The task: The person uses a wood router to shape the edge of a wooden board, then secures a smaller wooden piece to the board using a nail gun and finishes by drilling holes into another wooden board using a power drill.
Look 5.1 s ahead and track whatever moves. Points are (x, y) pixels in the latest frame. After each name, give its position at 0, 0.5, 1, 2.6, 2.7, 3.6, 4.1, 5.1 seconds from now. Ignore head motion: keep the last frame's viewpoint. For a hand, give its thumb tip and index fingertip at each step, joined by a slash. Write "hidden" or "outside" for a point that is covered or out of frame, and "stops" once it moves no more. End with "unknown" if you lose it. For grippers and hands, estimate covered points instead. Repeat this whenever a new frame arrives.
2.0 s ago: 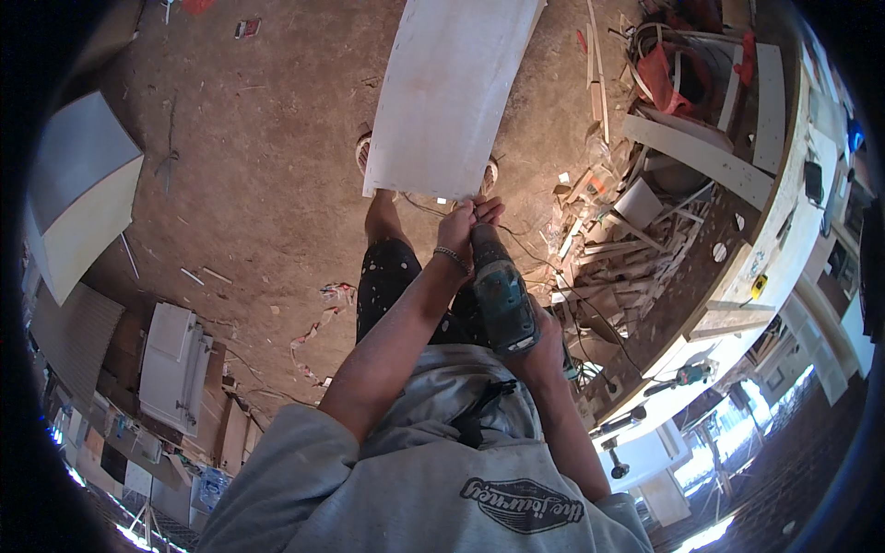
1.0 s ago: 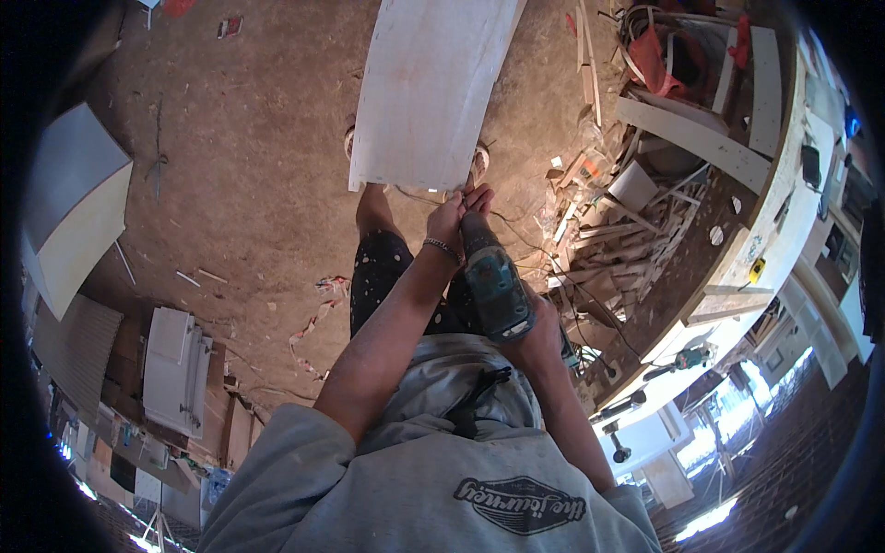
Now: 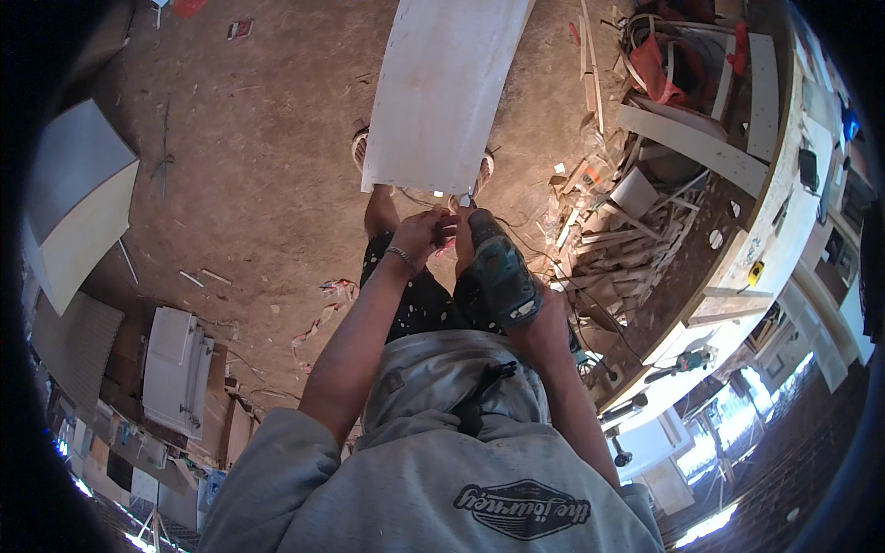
teal cordless drill: (503, 275) (500, 270) (508, 262) (501, 305) (501, 305) (462, 277) (467, 272) (454, 269)
left hand: (439, 206)/(450, 213) (403, 214)/(410, 225) (388, 221)/(394, 224) (423, 196)/(441, 198) (424, 196)/(442, 199) (425, 189)/(444, 191) (437, 191)/(454, 199) (449, 198)/(453, 213)
right hand: (501, 301)/(513, 278) (498, 293)/(511, 281) (500, 290)/(512, 274) (511, 334)/(518, 297) (512, 332)/(519, 295) (480, 301)/(494, 278) (481, 297)/(490, 264) (471, 290)/(485, 266)

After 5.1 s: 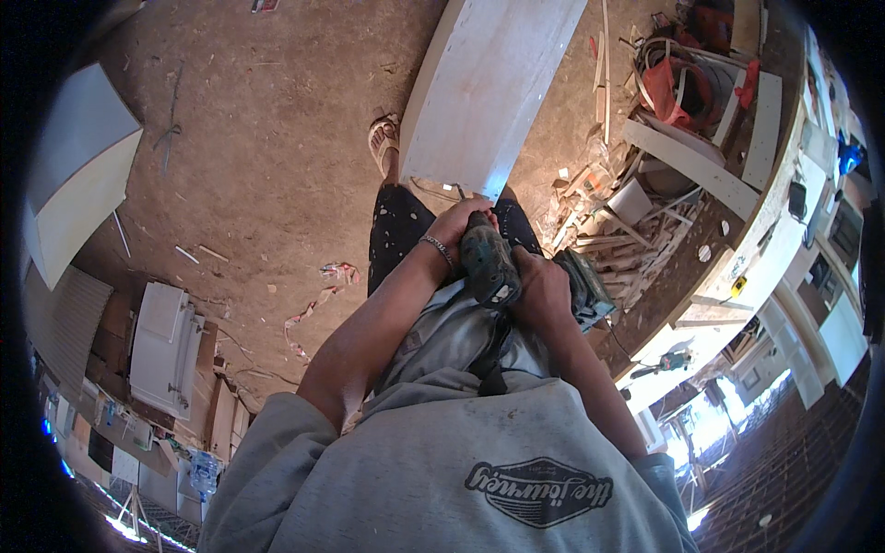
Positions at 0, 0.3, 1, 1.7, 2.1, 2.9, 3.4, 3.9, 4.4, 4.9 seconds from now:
teal cordless drill: (489, 263) (488, 260) (500, 274) (545, 290) (551, 293) (550, 340) (495, 321) (445, 256) (441, 251) (440, 251)
small dark screw: hidden hidden hidden hidden hidden (508, 244) (435, 224) (416, 177) (420, 176) hidden
left hand: (489, 199)/(491, 213) (487, 197)/(487, 212) (497, 202)/(490, 211) (757, 386)/(756, 385) (738, 254)/(738, 257) (507, 223)/(511, 226) (422, 208)/(434, 211) (410, 171)/(423, 170) (419, 173)/(427, 175) (422, 178)/(446, 196)
right hand: (503, 282)/(517, 263) (499, 278)/(514, 260) (515, 302)/(521, 273) (541, 296)/(539, 289) (544, 308)/(549, 298) (561, 354)/(566, 323) (506, 344)/(510, 309) (462, 288)/(473, 248) (456, 283)/(469, 247) (451, 280)/(467, 249)

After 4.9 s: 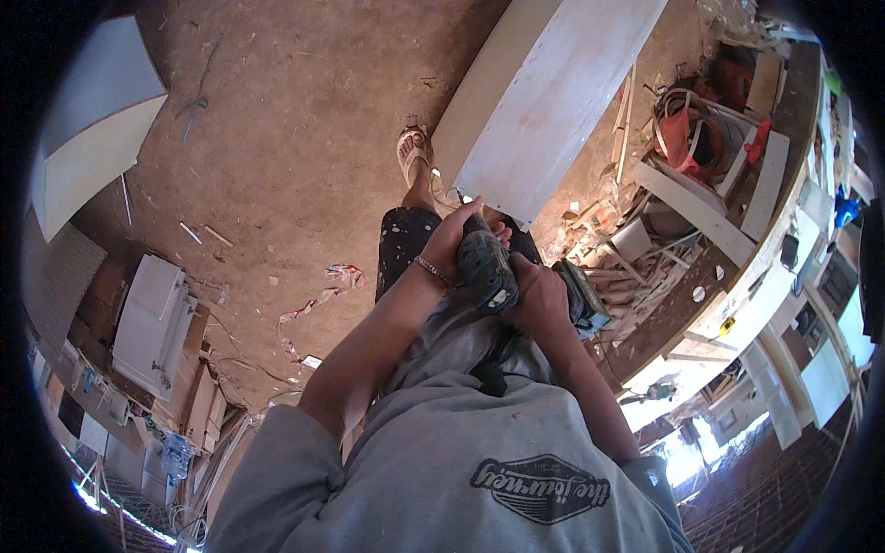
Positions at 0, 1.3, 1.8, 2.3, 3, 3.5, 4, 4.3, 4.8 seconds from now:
teal cordless drill: (487, 267) (475, 256) (559, 294) (583, 328) (608, 342) (580, 358) (584, 332) (593, 266) (596, 244)
small dark screw: hidden hidden hidden hidden hidden (549, 259) (555, 225) (556, 184) (555, 173)
left hand: (477, 198)/(497, 218) (473, 203)/(480, 216) (563, 173)/(557, 170) (727, 307)/(731, 303) (686, 272)/(683, 264) (549, 247)/(550, 243) (554, 214)/(558, 218) (557, 179)/(565, 185) (555, 169)/(559, 174)
right hand: (495, 295)/(512, 269) (489, 282)/(499, 259) (554, 325)/(568, 300) (579, 337)/(581, 328) (601, 353)/(608, 339) (578, 372)/(585, 349) (573, 358)/(586, 324) (591, 290)/(601, 273) (595, 269)/(606, 254)

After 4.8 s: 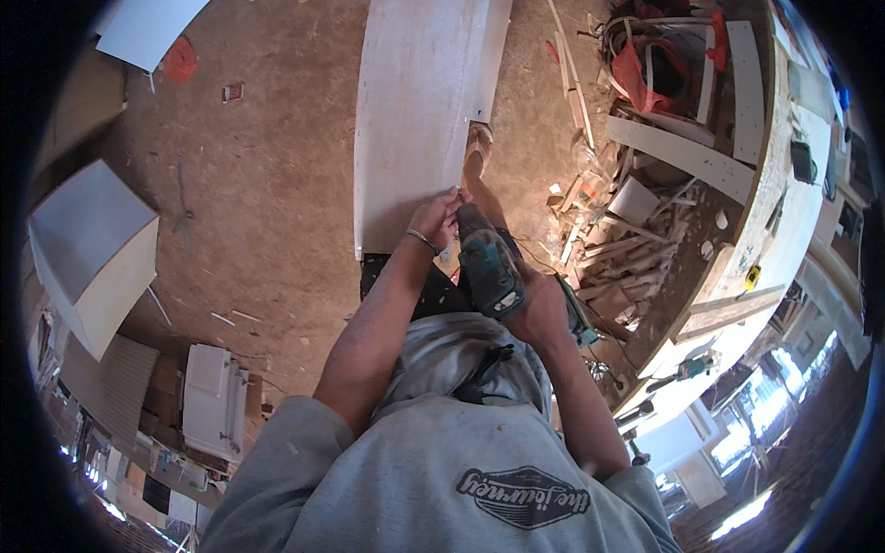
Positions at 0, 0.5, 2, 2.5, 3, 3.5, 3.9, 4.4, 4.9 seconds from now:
teal cordless drill: (489, 268) (478, 267) (527, 321) (577, 317) (613, 325) (659, 290) (682, 195) (646, 59) (530, 20)
small dark screw: hidden hidden hidden hidden hidden (607, 207) (559, 157) (520, 116) (468, 77)
left hand: (454, 189)/(464, 190) (476, 197)/(489, 216) (462, 209)/(464, 214) (736, 271)/(740, 262) (730, 241)/(728, 234) (607, 206)/(605, 199) (535, 164)/(544, 156) (506, 129)/(512, 113) (470, 87)/(460, 74)
right hand: (491, 298)/(509, 274) (488, 294)/(503, 270) (523, 353)/(536, 329) (575, 336)/(581, 319) (606, 339)/(608, 326) (657, 311)/(661, 276) (693, 223)/(672, 187) (675, 76)/(627, 55) (566, 28)/(541, 25)

